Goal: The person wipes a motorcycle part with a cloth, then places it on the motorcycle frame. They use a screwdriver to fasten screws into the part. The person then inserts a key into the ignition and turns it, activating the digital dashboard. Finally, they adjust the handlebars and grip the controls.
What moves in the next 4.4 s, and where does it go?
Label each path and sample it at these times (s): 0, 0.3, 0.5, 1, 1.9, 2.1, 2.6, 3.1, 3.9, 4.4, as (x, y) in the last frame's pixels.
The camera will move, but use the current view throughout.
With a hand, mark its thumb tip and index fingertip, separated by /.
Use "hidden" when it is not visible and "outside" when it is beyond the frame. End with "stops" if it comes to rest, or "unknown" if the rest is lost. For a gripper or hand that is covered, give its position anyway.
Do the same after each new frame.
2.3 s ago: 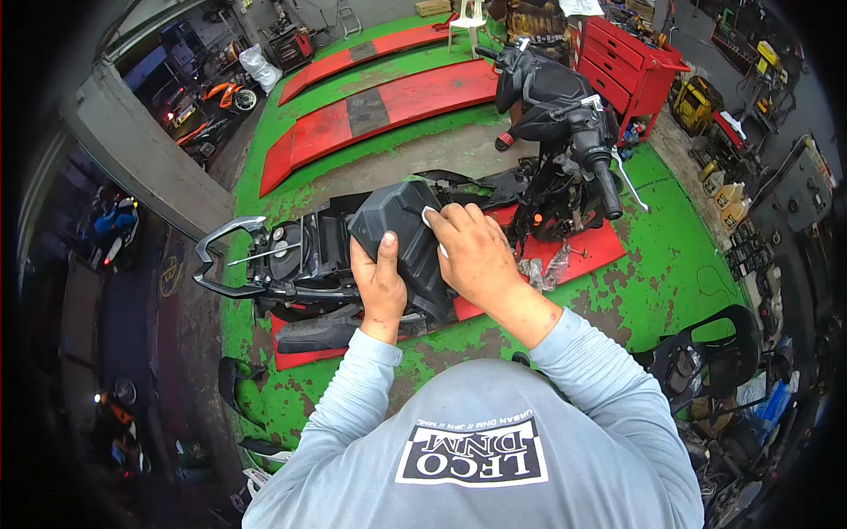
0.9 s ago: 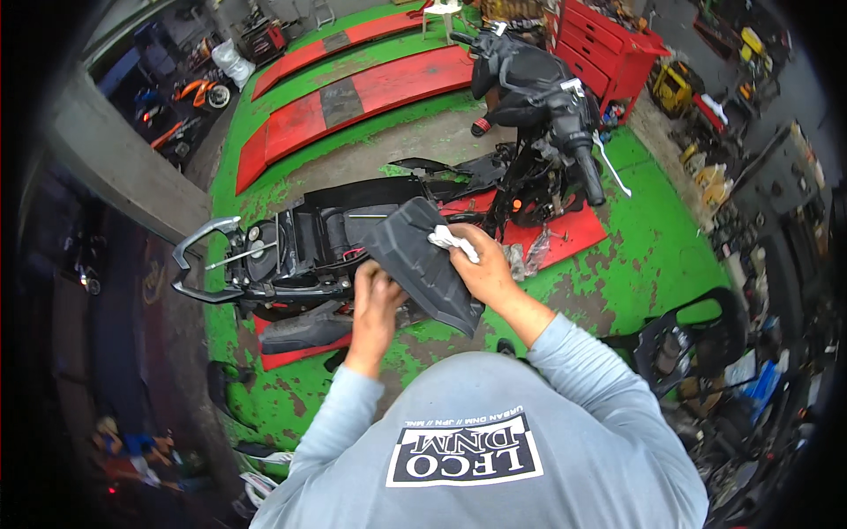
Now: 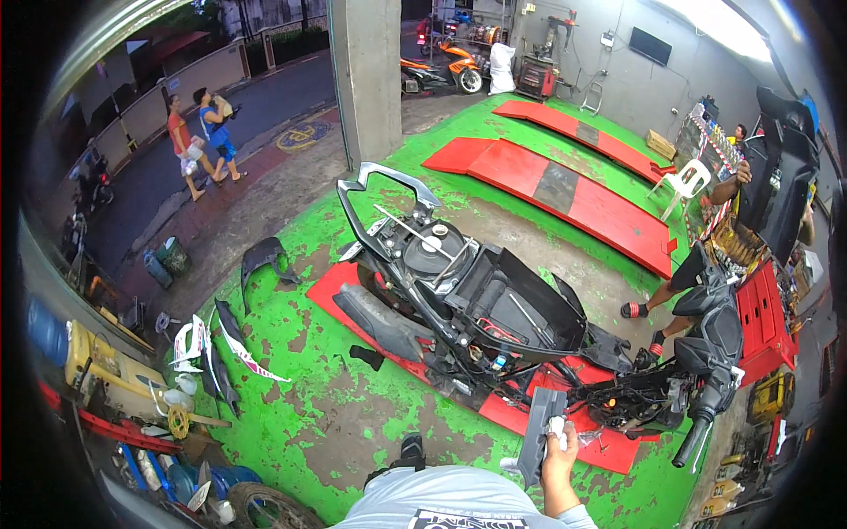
black ribbed plastic cover: (537, 434) (541, 434) (547, 434) (554, 396) (508, 330) (514, 336) (496, 319) (504, 336) (509, 351) (509, 351)
white cloth: (557, 430) (561, 433) (566, 433) (582, 389) (560, 391) (565, 396) (501, 424) (537, 368) (547, 355) (536, 367)
left hand: (359, 451)/(356, 453) (358, 454)/(355, 457) (358, 458)/(355, 460) (347, 479)/(344, 477) (507, 357)/(511, 321) (513, 365)/(518, 327) (498, 350)/(496, 321) (505, 366)/(506, 336) (515, 390)/(515, 358) (512, 389)/(513, 357)
right hand: (551, 434)/(559, 425) (552, 437)/(558, 428) (557, 437)/(563, 426) (577, 395)/(585, 378) (576, 420)/(573, 405) (566, 405)/(573, 389) (515, 412)/(515, 393) (521, 386)/(547, 357) (541, 379)/(551, 353) (544, 384)/(538, 363)

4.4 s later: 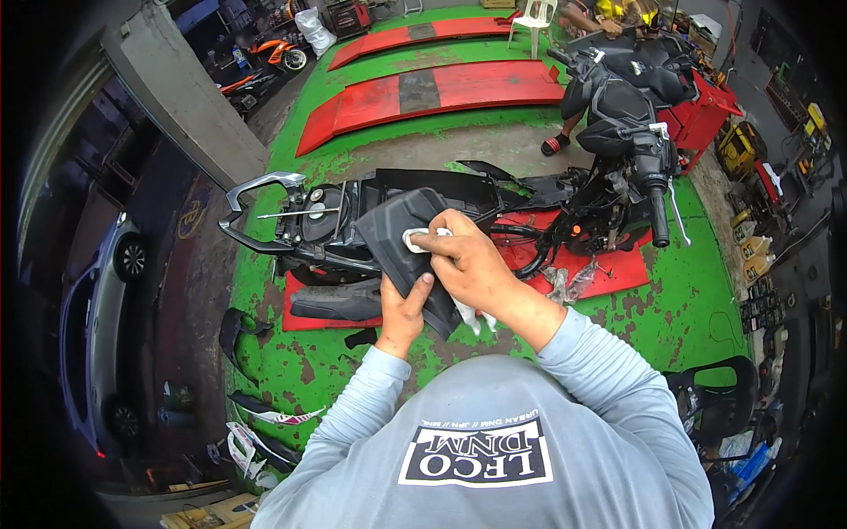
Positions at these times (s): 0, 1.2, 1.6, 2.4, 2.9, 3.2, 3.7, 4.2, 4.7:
black ribbed plastic cover: (402, 245) (422, 247) (442, 238) (429, 238) (447, 235) (461, 231) (483, 231) (530, 243) (506, 225)
white cloth: (421, 241) (459, 226) (476, 241) (461, 228) (477, 234) (491, 235) (502, 230) (522, 312) (587, 268)
left hand: (428, 275)/(413, 248) (448, 277)/(432, 247) (467, 278)/(450, 243) (454, 274)/(441, 249) (463, 274)/(451, 245) (472, 266)/(463, 237) (491, 274)/(482, 246) (529, 287)/(521, 258) (510, 249)/(500, 216)
right hand: (442, 251)/(420, 237) (459, 225)/(455, 212) (459, 218)/(469, 221) (456, 248)/(453, 224) (474, 236)/(471, 222) (491, 241)/(491, 221) (504, 255)/(505, 232) (524, 256)/(525, 238) (589, 248)/(595, 235)

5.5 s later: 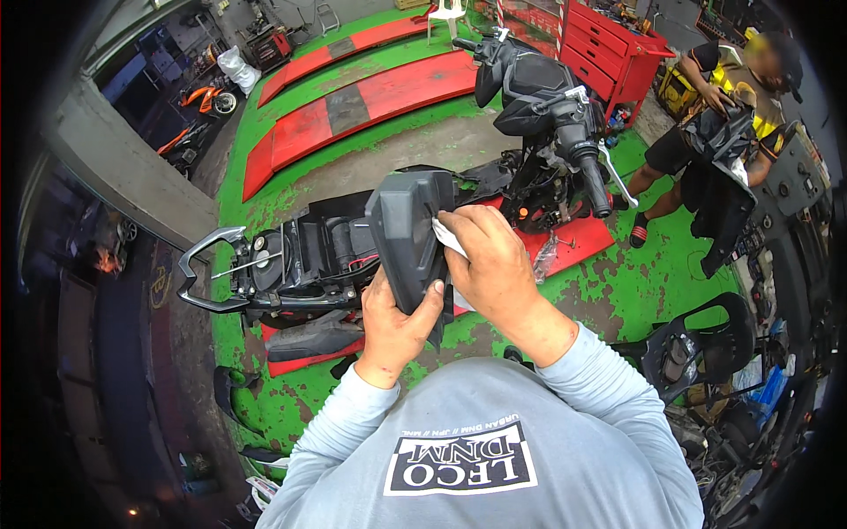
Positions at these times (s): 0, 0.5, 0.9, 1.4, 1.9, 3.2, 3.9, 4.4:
black ribbed plastic cover: (410, 238) (416, 245) (414, 244) (421, 252) (386, 259) (347, 310) (402, 314) (498, 285)
white cloth: (449, 238) (448, 267) (453, 282) (449, 280) (458, 288) (610, 390) (663, 311) (681, 280)
left hand: (437, 287)/(423, 256) (433, 288)/(422, 256) (427, 285)/(422, 260) (432, 289)/(424, 265) (398, 286)/(389, 269) (346, 322)/(338, 307) (403, 328)/(383, 308) (500, 293)/(482, 270)
right hand: (455, 241)/(446, 213) (454, 249)/(443, 226) (445, 242)/(440, 228) (446, 248)/(440, 235) (456, 265)/(447, 252) (635, 365)/(644, 362) (684, 292)/(685, 291) (698, 265)/(692, 264)

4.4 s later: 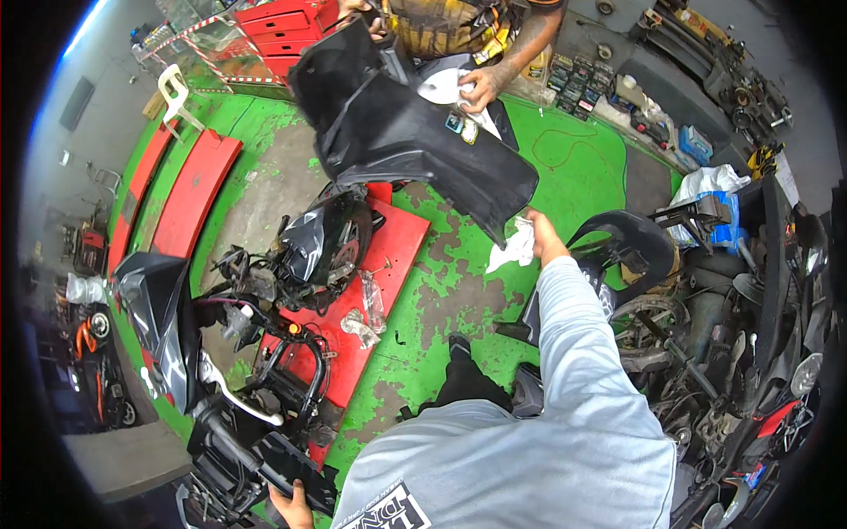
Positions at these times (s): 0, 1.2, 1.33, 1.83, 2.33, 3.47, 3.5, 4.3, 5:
black ribbed plastic cover: (296, 471) (290, 440) (287, 439) (293, 432) (302, 445) (314, 466) (312, 465) (309, 450) (307, 437)
white cloth: (513, 247) (496, 249) (497, 239) (447, 139) (381, 110) (344, 66) (344, 64) (455, 116) (480, 231)
left hand: (298, 483)/(278, 470) (305, 459)/(280, 448) (299, 456)/(278, 445) (304, 447)/(285, 434) (312, 457)/(293, 445) (328, 477)/(310, 469) (327, 477)/(309, 468) unknown
right hand: (524, 212)/(516, 215) (533, 222)/(501, 191) (540, 202)/(507, 171) (438, 99)/(471, 52) (374, 68)/(426, 42) (346, 33)/(397, 3) (344, 33)/(394, 1) (437, 77)/(461, 35) (545, 163)/(567, 127)

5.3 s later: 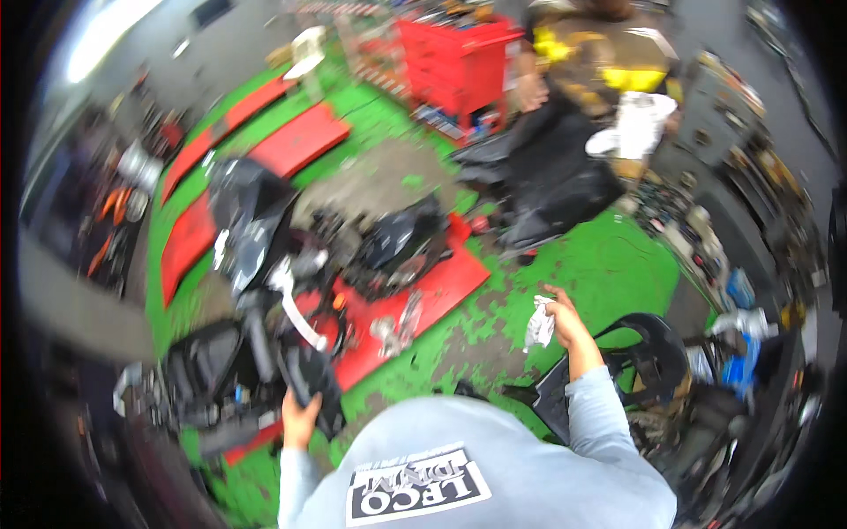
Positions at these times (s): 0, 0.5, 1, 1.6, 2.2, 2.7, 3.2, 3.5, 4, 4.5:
black ribbed plastic cover: (312, 384) (297, 420) (260, 444) (247, 449) (241, 471) (209, 462) (212, 463) (200, 473) (190, 480) (198, 466)
white cloth: (539, 324) (376, 380) (279, 394) (222, 437) (252, 436) (229, 455) (252, 449) (237, 476) (227, 494) (232, 483)
left hand: (319, 396)/(308, 381) (299, 429)/(285, 413) (269, 454)/(249, 436) (259, 466)/(237, 444) (247, 490)/(230, 479) (217, 479)/(191, 464) (212, 475)/(200, 457) (203, 487)/(191, 465) (208, 503)/(192, 482) (211, 490)/(201, 469)
right hand: (545, 307)/(546, 286) (368, 373)/(365, 361) (285, 434)/(259, 424) (232, 445)/(210, 429) (233, 418)/(235, 413) (228, 469)/(219, 440) (232, 442)/(237, 423) (223, 468)/(224, 460) (216, 479)/(205, 480) (212, 473)/(211, 458)

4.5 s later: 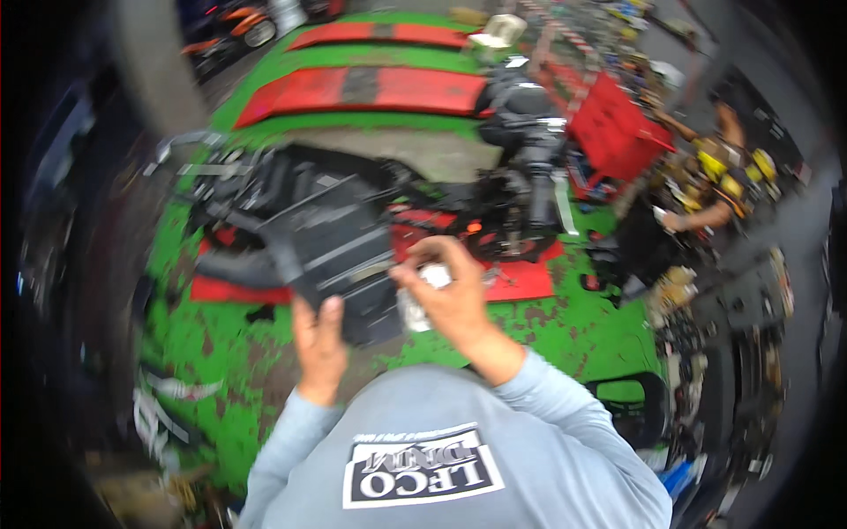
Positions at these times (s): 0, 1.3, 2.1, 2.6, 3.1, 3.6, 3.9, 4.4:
black ribbed plastic cover: (336, 261) (333, 269) (336, 255) (272, 253) (302, 268) (344, 226) (369, 234) (404, 209)
white cloth: (422, 296) (403, 267) (345, 320) (440, 307) (433, 323) (416, 341) (424, 330) (446, 253)
left hand: (333, 300)/(323, 268) (292, 269)/(298, 258) (301, 264)/(307, 252) (232, 266)/(236, 253) (270, 276)/(269, 266) (319, 253)/(304, 240) (349, 255)/(338, 243) (366, 226)/(364, 221)
right hand: (394, 272)/(414, 254) (406, 337)/(404, 332) (363, 335)/(362, 326) (436, 297)/(448, 294) (427, 295)/(442, 303) (388, 302)/(409, 247) (409, 286)/(412, 248) (425, 270)/(427, 232)

